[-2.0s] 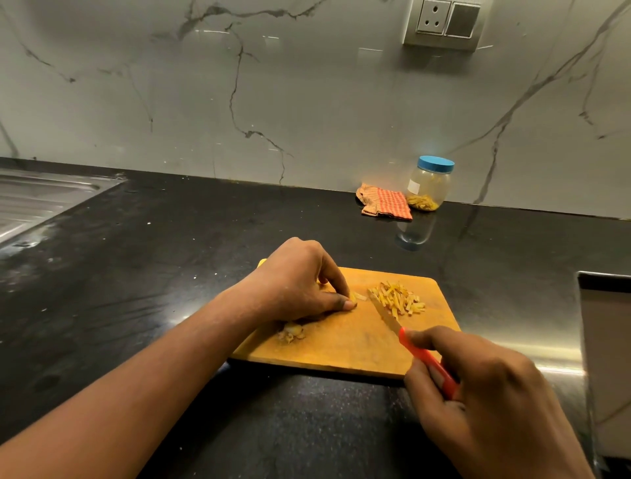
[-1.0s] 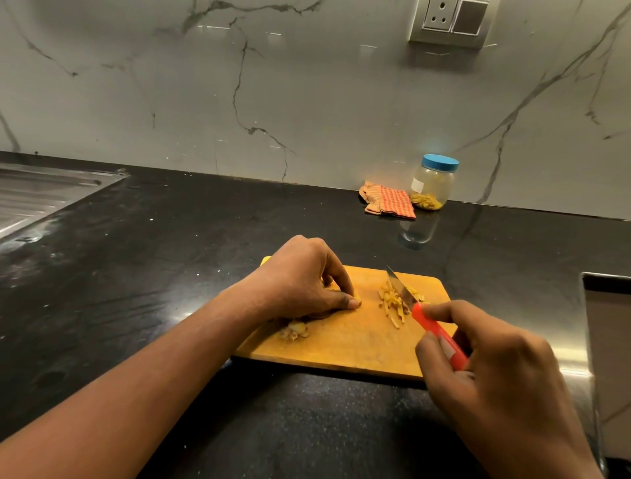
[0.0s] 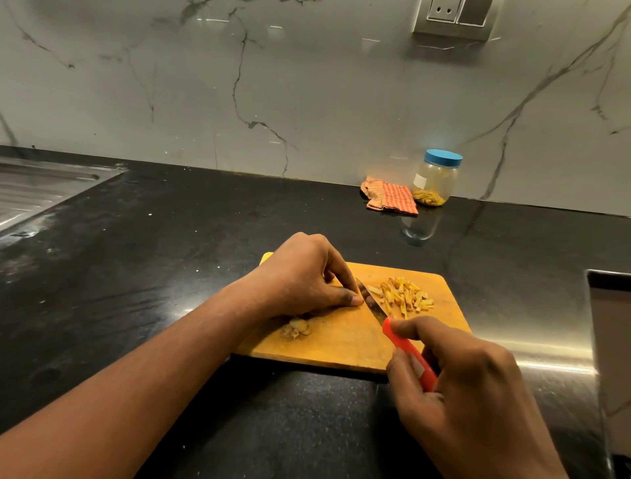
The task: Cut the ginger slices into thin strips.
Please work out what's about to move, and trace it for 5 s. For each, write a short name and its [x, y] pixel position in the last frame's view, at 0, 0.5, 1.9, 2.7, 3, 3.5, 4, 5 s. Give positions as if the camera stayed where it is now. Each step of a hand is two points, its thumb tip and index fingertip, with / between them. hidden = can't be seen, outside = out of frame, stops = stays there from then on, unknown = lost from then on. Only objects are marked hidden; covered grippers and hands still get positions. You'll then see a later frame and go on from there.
red-handled knife: [391, 329] [380, 326] [388, 335] [392, 336] [389, 336] [387, 338] [391, 339] [405, 334]
left hand: [362, 296]/[361, 292] [362, 296]/[360, 292] [360, 294]/[361, 290] [359, 294]/[358, 292] [358, 294]/[358, 290] [358, 294]/[357, 291] [356, 293]/[356, 292] [345, 276]/[350, 277]
right hand: [387, 367]/[378, 335] [369, 361]/[373, 343] [379, 382]/[377, 347] [389, 375]/[378, 347] [383, 378]/[376, 345] [382, 391]/[378, 352] [387, 379]/[375, 348] [402, 378]/[386, 346]

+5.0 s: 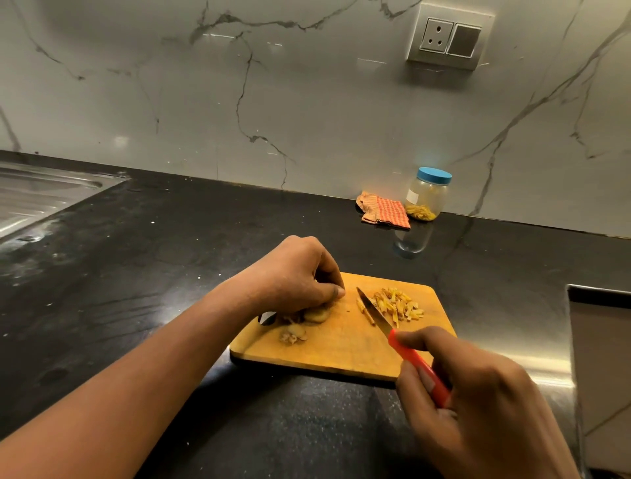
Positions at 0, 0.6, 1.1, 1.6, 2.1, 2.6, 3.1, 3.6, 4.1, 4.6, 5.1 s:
red-handled knife: [396, 340] [386, 347] [386, 345] [397, 345] [395, 345] [396, 344] [390, 345] [377, 338] [390, 348] [376, 345] [365, 335]
ginger slice: hidden [313, 295] [322, 289] [344, 307] stops
left hand: [341, 286]/[346, 287] [320, 284]/[323, 281] [328, 280]/[331, 277] [347, 294]/[351, 292] [352, 311]/[358, 301] [354, 311]/[359, 304] [355, 309]/[355, 304] [350, 309]/[354, 305] [350, 307]/[347, 301] [350, 306]/[347, 300] [349, 304]/[345, 296]
right hand: [393, 380]/[379, 351] [381, 387]/[371, 359] [385, 383]/[376, 351] [393, 375]/[388, 346] [392, 376]/[388, 346] [391, 375]/[388, 345] [382, 388]/[373, 353] [372, 373]/[366, 342] [390, 392]/[376, 357] [369, 392]/[365, 354] [354, 375]/[357, 348]

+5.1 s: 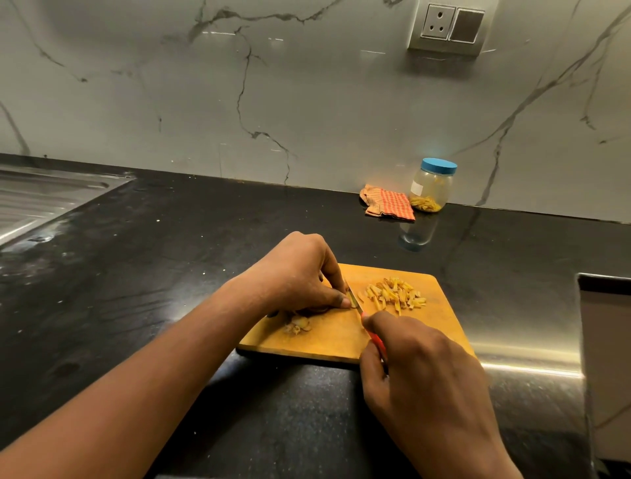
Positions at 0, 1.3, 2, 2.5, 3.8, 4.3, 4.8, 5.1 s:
red-handled knife: [368, 326] [368, 326] [379, 335] [364, 327] [361, 323] [376, 333] [368, 334] [360, 323]
left hand: [352, 296]/[348, 288] [350, 297]/[347, 290] [349, 295]/[346, 291] [349, 298]/[345, 291] [343, 294]/[345, 292] stops
right hand: [357, 366]/[360, 339] [361, 364]/[361, 338] [376, 378]/[367, 347] [355, 373]/[354, 340] [350, 364]/[351, 338] [375, 377]/[365, 346] [360, 383]/[357, 346] [352, 369]/[351, 340]

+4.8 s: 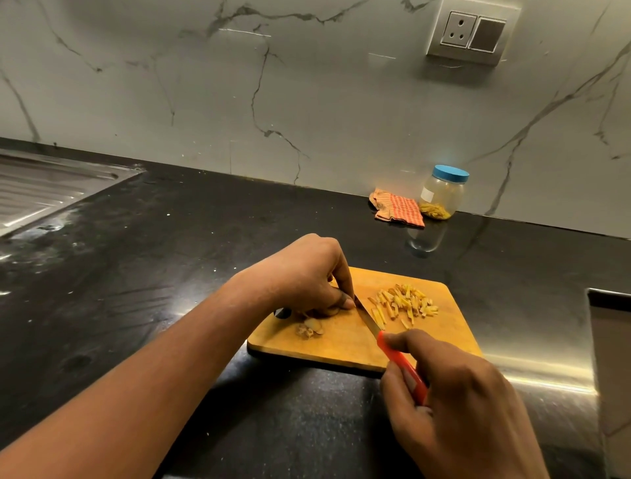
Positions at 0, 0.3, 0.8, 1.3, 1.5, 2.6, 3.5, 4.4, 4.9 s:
red-handled knife: [384, 341] [375, 329] [402, 337] [399, 348] [395, 351] [401, 352] [425, 356] [409, 337] [399, 338]
ginger slice: hidden hidden hidden hidden hidden [325, 295] [358, 295] stops
left hand: [354, 298]/[356, 296] [353, 298]/[355, 294] [351, 277]/[354, 277] [362, 303]/[365, 292] [367, 305]/[367, 290] [330, 296]/[341, 289] [367, 299]/[372, 279] [364, 301]/[362, 295] [358, 297]/[359, 294]
right hand: [374, 391]/[372, 353] [365, 376]/[365, 346] [393, 382]/[382, 350] [394, 390]/[386, 358] [389, 393]/[383, 361] [399, 395]/[390, 367] [432, 391]/[419, 368] [405, 371]/[396, 342] [392, 379]/[381, 346]

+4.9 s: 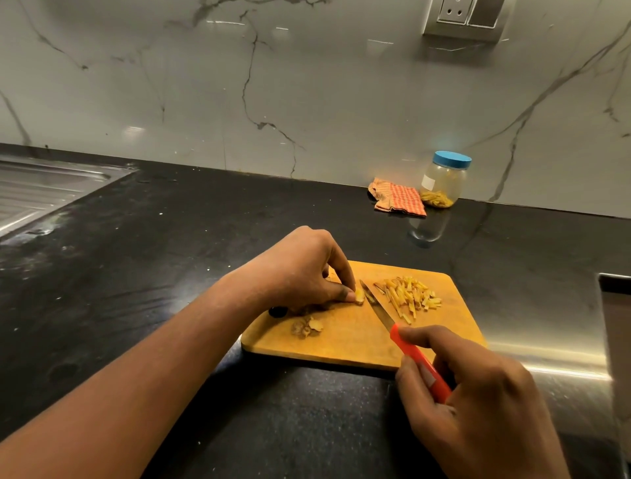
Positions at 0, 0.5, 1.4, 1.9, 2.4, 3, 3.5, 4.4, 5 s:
red-handled knife: [399, 334] [385, 327] [391, 328] [397, 339] [397, 334] [378, 323] [398, 345] [377, 324] [390, 336]
right hand: [392, 378]/[380, 343] [377, 375]/[374, 338] [389, 366]/[377, 340] [395, 388]/[385, 357] [389, 377]/[379, 347] [366, 357]/[367, 332] [399, 393]/[386, 357] [363, 346]/[359, 319] [379, 387]/[371, 354]

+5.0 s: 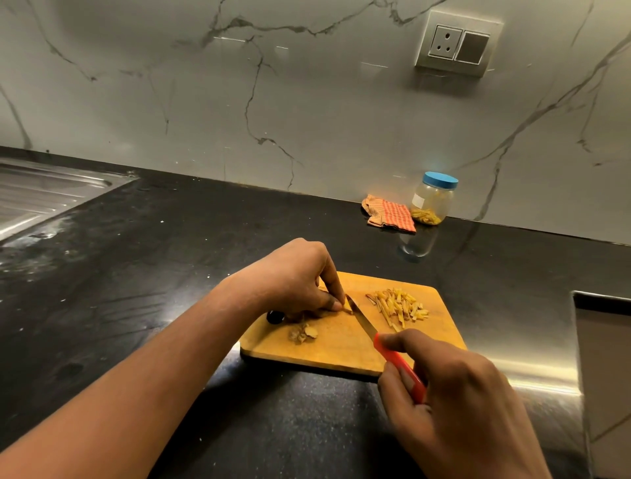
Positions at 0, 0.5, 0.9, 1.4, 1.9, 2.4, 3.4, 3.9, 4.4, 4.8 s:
red-handled knife: [381, 343] [367, 333] [385, 354] [376, 342] [376, 344] [375, 339] [389, 348] [403, 340] [401, 341] [391, 331]
small ginger slice: hidden hidden hidden hidden hidden hidden hidden [319, 292] [319, 293] [319, 275]
left hand: [341, 303]/[346, 300] [341, 303]/[347, 301] [339, 301]/[345, 300] [340, 302]/[345, 301] [339, 299]/[344, 297] [339, 302]/[346, 300] [336, 286]/[340, 289] [318, 277]/[326, 275] [322, 290]/[330, 286] [323, 276]/[331, 267]
right hand: [370, 390]/[363, 359] [360, 366]/[356, 339] [383, 396]/[372, 365] [368, 389]/[359, 356] [370, 388]/[360, 358] [367, 382]/[358, 353] [384, 392]/[367, 363] [402, 377]/[390, 351] [405, 379]/[393, 355] [389, 362]/[381, 340]

